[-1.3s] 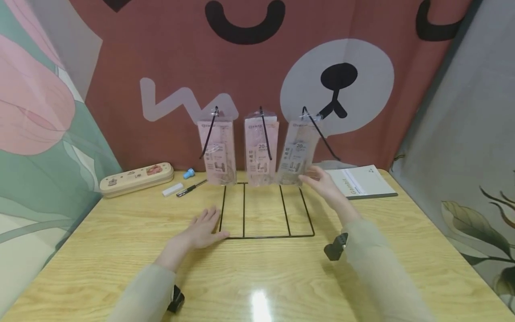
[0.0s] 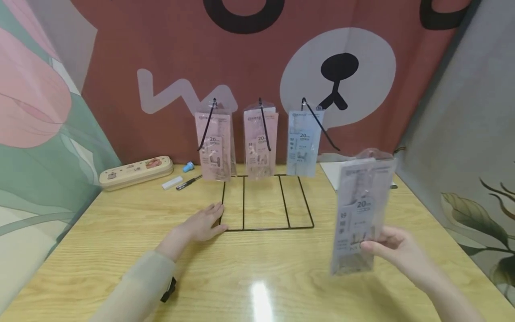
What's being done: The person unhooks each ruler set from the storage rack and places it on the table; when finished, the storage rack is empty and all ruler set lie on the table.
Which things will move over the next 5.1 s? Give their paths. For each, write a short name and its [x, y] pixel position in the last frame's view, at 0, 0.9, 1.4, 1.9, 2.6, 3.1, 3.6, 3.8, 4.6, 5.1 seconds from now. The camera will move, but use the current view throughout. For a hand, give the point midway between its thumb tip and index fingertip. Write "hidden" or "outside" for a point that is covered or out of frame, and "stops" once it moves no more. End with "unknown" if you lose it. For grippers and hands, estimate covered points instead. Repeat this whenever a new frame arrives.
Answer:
pale purple ruler set: [360, 215] [345, 202] [338, 205] stops
blue ruler set: [303, 143] [303, 143] [303, 143] [303, 143] [307, 159] [325, 194] [378, 207] [390, 200] [369, 207] [369, 207]
right hand: [365, 243] [355, 210] [341, 190] [309, 160] [308, 178] [328, 217] [379, 230] [397, 215] [378, 206] [315, 177]

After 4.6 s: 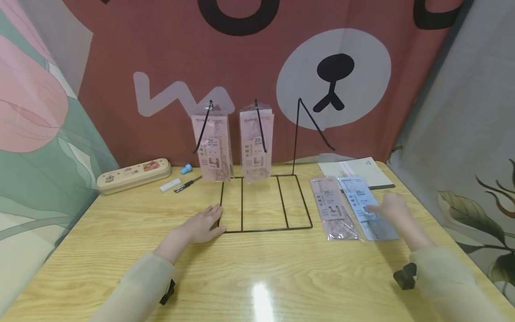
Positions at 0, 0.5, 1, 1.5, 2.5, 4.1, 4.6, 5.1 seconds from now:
pink ruler set: [256, 146] [256, 146] [256, 146] [254, 147] [265, 209] hidden [390, 202] [390, 202]
right hand: [376, 205] [312, 177] [274, 165] [259, 168] [279, 234] unknown

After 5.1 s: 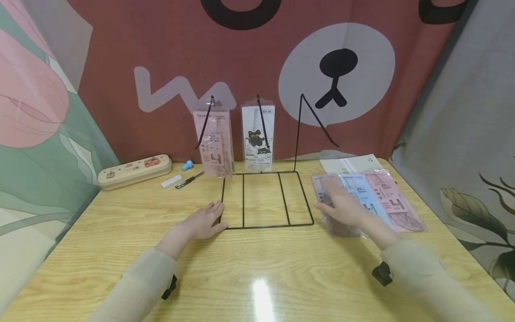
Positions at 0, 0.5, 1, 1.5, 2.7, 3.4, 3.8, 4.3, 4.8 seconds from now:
pink ruler set: [213, 144] [213, 144] [213, 144] [213, 144] [211, 182] [145, 189] [183, 200] [196, 205] [201, 210]
right hand: [324, 192] [302, 209] stops

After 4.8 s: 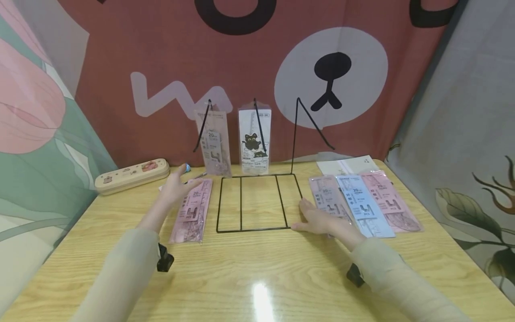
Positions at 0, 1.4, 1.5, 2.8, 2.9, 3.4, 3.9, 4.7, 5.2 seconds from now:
pale purple ruler set: [214, 144] [221, 149] [221, 152] [129, 175] [139, 187] [158, 205] [163, 209] stops
left hand: [194, 171] [223, 167] [223, 171] [130, 204] [136, 204] [148, 211] [160, 193] [237, 159] [253, 157]

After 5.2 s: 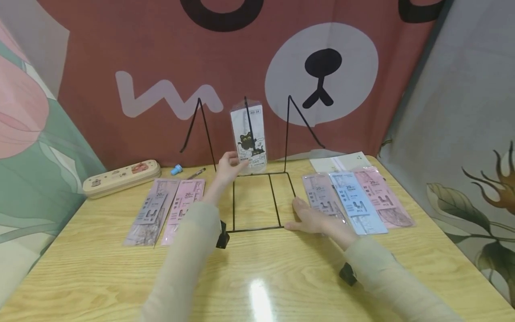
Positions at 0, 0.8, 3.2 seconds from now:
white ruler set with black cat print: [249, 139] [254, 162] hidden
left hand: [245, 156] [256, 184] unknown

